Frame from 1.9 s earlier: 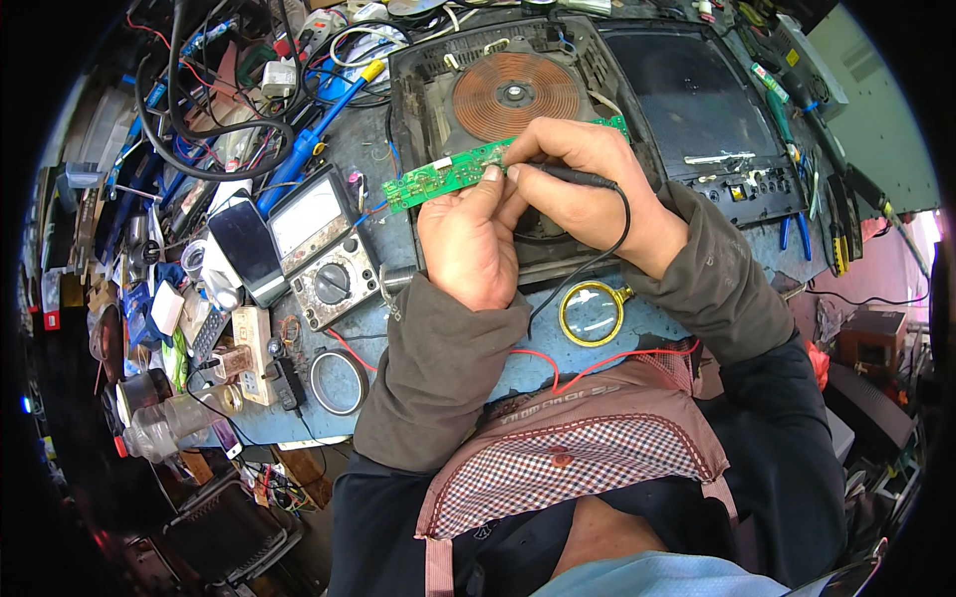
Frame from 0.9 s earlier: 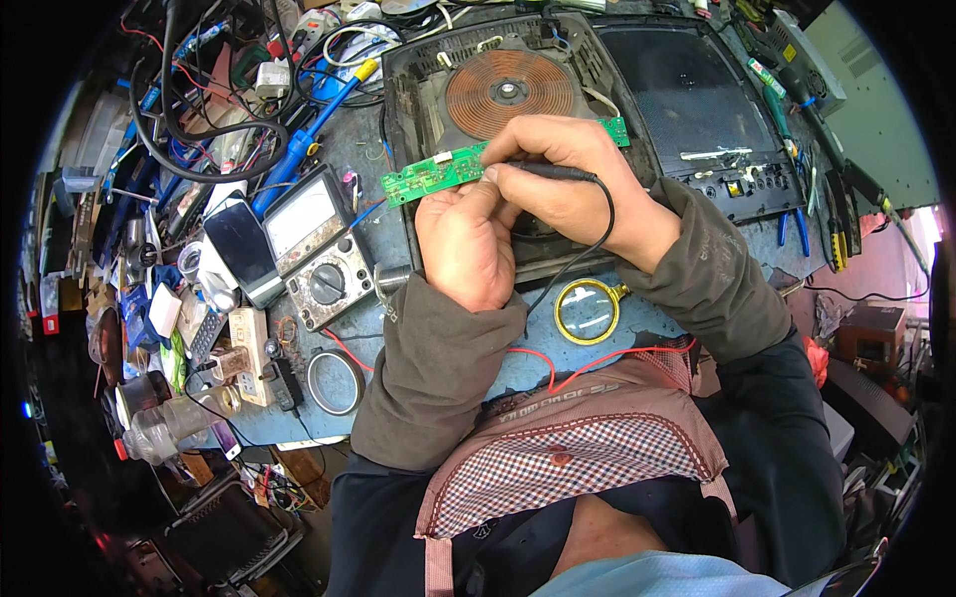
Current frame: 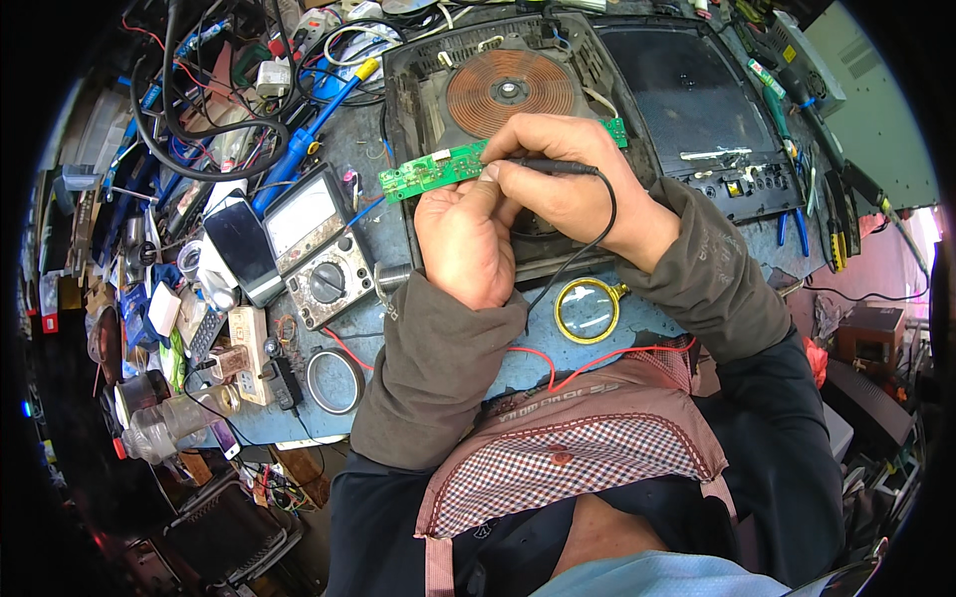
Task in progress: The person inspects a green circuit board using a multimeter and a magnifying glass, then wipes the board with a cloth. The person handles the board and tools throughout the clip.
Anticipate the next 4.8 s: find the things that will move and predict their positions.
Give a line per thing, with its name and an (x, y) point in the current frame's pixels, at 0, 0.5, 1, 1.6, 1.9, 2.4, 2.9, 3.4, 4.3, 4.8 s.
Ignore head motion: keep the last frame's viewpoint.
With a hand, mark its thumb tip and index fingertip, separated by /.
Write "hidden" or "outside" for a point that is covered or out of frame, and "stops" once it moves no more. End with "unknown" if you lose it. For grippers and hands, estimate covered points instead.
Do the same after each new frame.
black multimeter probe: (541, 166) (549, 157) (551, 159) (551, 154) (556, 152) (550, 161) (549, 159) stops

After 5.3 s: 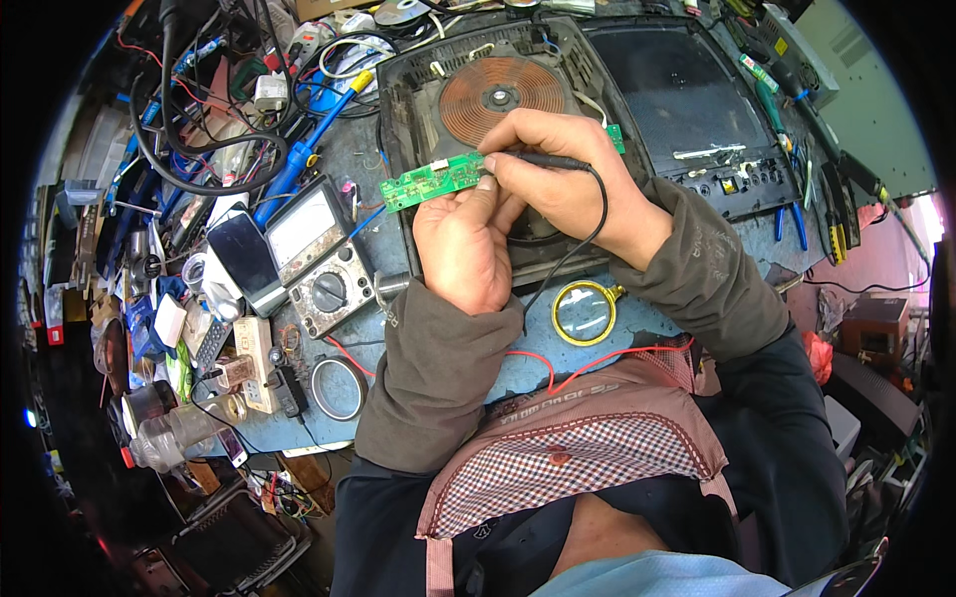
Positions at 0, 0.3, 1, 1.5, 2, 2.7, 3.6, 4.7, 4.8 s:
long green circuit board: (493, 166) (493, 165) (493, 166) (492, 166) (493, 165) (495, 165) (460, 158) (534, 208) (539, 206)
black multimeter probe: (535, 160) (535, 159) (534, 160) (540, 160) (542, 158) (542, 159) (582, 316) stops
white and green toothbrush: (807, 181) (807, 181) (807, 181) (807, 181) (807, 181) (807, 181) (807, 181) (620, 228) (606, 213)
left hand: (490, 178)/(493, 155) (490, 178)/(494, 155) (490, 177)/(496, 157) (490, 176)/(498, 157) (489, 176)/(497, 157) (489, 177)/(496, 156) (395, 161)/(414, 148) (506, 178)/(528, 165) (512, 180)/(535, 166)
right hand: (497, 163)/(486, 151) (497, 164)/(487, 154) (497, 163)/(487, 153) (502, 162)/(496, 151) (503, 163)/(495, 153) (505, 163)/(496, 152) (695, 275)/(691, 257) (656, 255)/(652, 235) (639, 242)/(634, 217)

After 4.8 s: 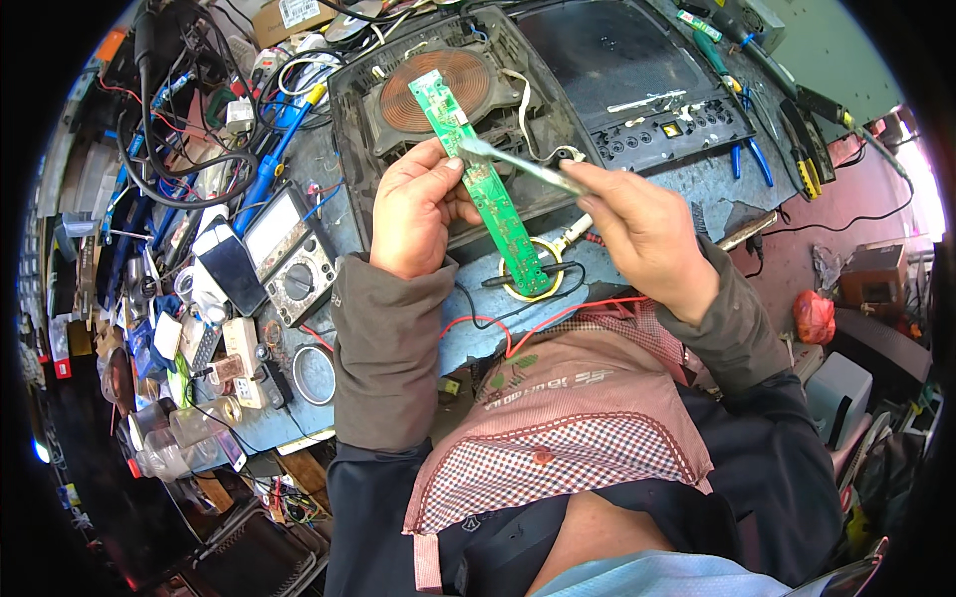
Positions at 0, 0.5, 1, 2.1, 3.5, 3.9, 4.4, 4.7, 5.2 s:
long green circuit board: (481, 181) (442, 191) (446, 195) (441, 186) (460, 155) (455, 164) stops
white and green toothbrush: (541, 173) (499, 204) (507, 171) (733, 120) hidden hidden hidden hidden hidden
gold-rimmed magnifying glass: (532, 270) (532, 270) (532, 270) (532, 270) (397, 157) (396, 188) (383, 200) (378, 200) (373, 212)
left hand: (449, 159)/(474, 144) (394, 143)/(443, 133) (346, 134)/(459, 129) (393, 142)/(429, 126) (429, 182)/(423, 163) (436, 183)/(419, 155) stops
right hand: (583, 198)/(571, 173) (555, 229)/(524, 205) (564, 196)/(526, 179) (747, 155)/(748, 136) (492, 151)/(455, 98) (527, 187)/(486, 132) (529, 194)/(486, 139) (529, 196)/(490, 141) (529, 206)/(490, 153)

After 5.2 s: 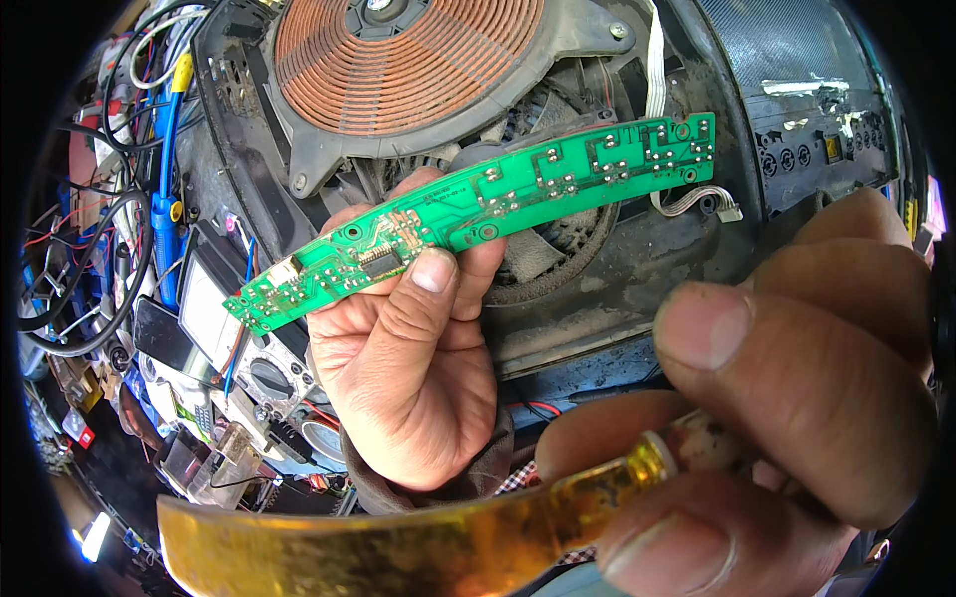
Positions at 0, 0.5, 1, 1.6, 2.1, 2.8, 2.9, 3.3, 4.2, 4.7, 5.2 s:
long green circuit board: (465, 206) (466, 205) (467, 205) (469, 207) (466, 212) (470, 211) (467, 218) (468, 214) (473, 225) stops
gold-rimmed magnifying glass: (370, 551) (370, 555) (369, 558) (368, 563) (367, 566) (371, 572) (374, 573) (371, 573) (360, 581) (355, 585) (351, 584)
right hand: (641, 393)/(616, 437) (638, 395)/(611, 430) (632, 405)/(600, 440) (647, 403)/(620, 434) (626, 405)/(594, 430) (641, 417)/(615, 444) (644, 414)/(618, 440) (641, 416)/(613, 436) (637, 415)/(611, 430) (638, 423)/(619, 431) (639, 426)/(618, 430)

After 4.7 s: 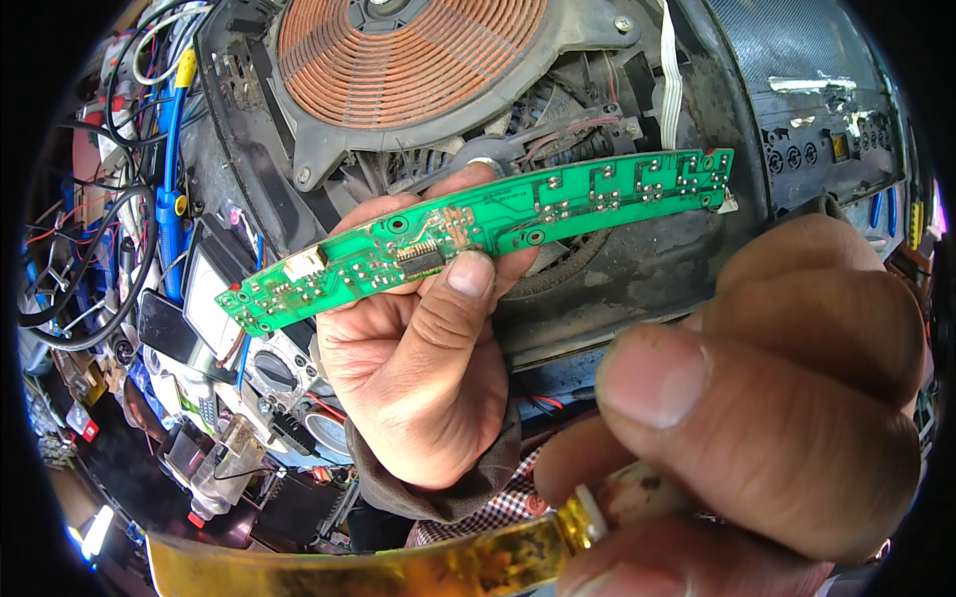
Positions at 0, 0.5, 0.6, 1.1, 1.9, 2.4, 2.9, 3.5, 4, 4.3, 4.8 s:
long green circuit board: (481, 219) (483, 217) (481, 222) (481, 222) (480, 211) (376, 229) (349, 179) (355, 344) (356, 368) (368, 342) (364, 335)
white and green toothbrush: hidden hidden hidden hidden hidden (867, 262) (867, 262) (854, 283) (872, 324) stops
gold-rimmed magnifying glass: (356, 576) (352, 575) (355, 579) (353, 580) (345, 568) (234, 325) (749, 239) (750, 305) stops
left hand: (467, 271)/(412, 181) (464, 268)/(403, 180) (463, 265)/(402, 180) (464, 272)/(404, 187) (458, 265)/(399, 177) (348, 268)/(326, 201) (279, 222)/(256, 157) (329, 339)/(299, 305) (327, 357)/(308, 327) (343, 323)/(339, 314) (344, 317)/(338, 310)
right hand: (642, 419)/(623, 427) (643, 423)/(623, 426) (642, 423)/(622, 426) (642, 423)/(624, 423) (639, 399)/(627, 380) (516, 293)/(516, 234) (790, 307)/(798, 260) (837, 239)/(848, 220) (858, 109)/(871, 94) (884, 108)/(875, 86) unknown

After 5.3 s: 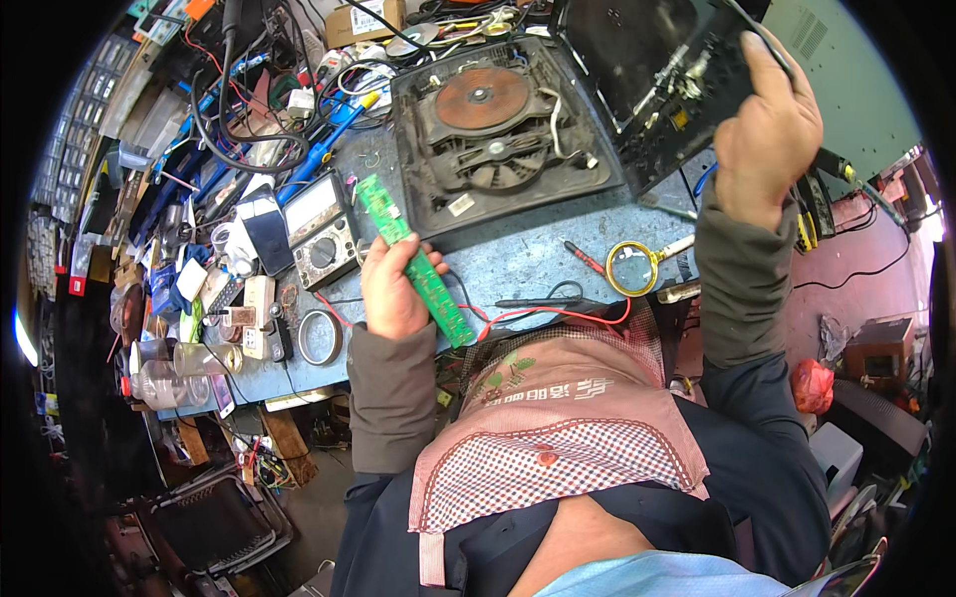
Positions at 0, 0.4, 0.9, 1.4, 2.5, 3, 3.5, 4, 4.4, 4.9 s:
long green circuit board: (414, 260) (394, 234) (372, 211) (374, 184) (376, 205) (396, 184) (479, 84) (469, 143) stops
white and green toothbrush: (681, 212) (681, 212) (681, 212) (681, 212) (681, 212) (681, 212) (681, 212) (681, 212) (692, 193) (718, 189)
black induction cooker top cover: (665, 67) (501, 74) (502, 112) (498, 120) (501, 126) stops
left hand: (408, 238)/(406, 235) (380, 211)/(383, 201) (366, 175)/(373, 170) (381, 151)/(383, 149) (407, 190)/(393, 185) (422, 162)/(395, 158) (478, 118)/(437, 79) (161, 384)/(144, 423) (183, 316)/(142, 337) (308, 263)/(223, 237)
right hand: (746, 40)/(753, 25) (452, 140)/(438, 102) (455, 225)/(434, 189) (586, 112)/(583, 117) (540, 221)/(518, 167) (568, 209)/(527, 143) (630, 157)/(631, 151) (745, 214)/(744, 199) (721, 214)/(722, 200) (716, 183)/(721, 192)

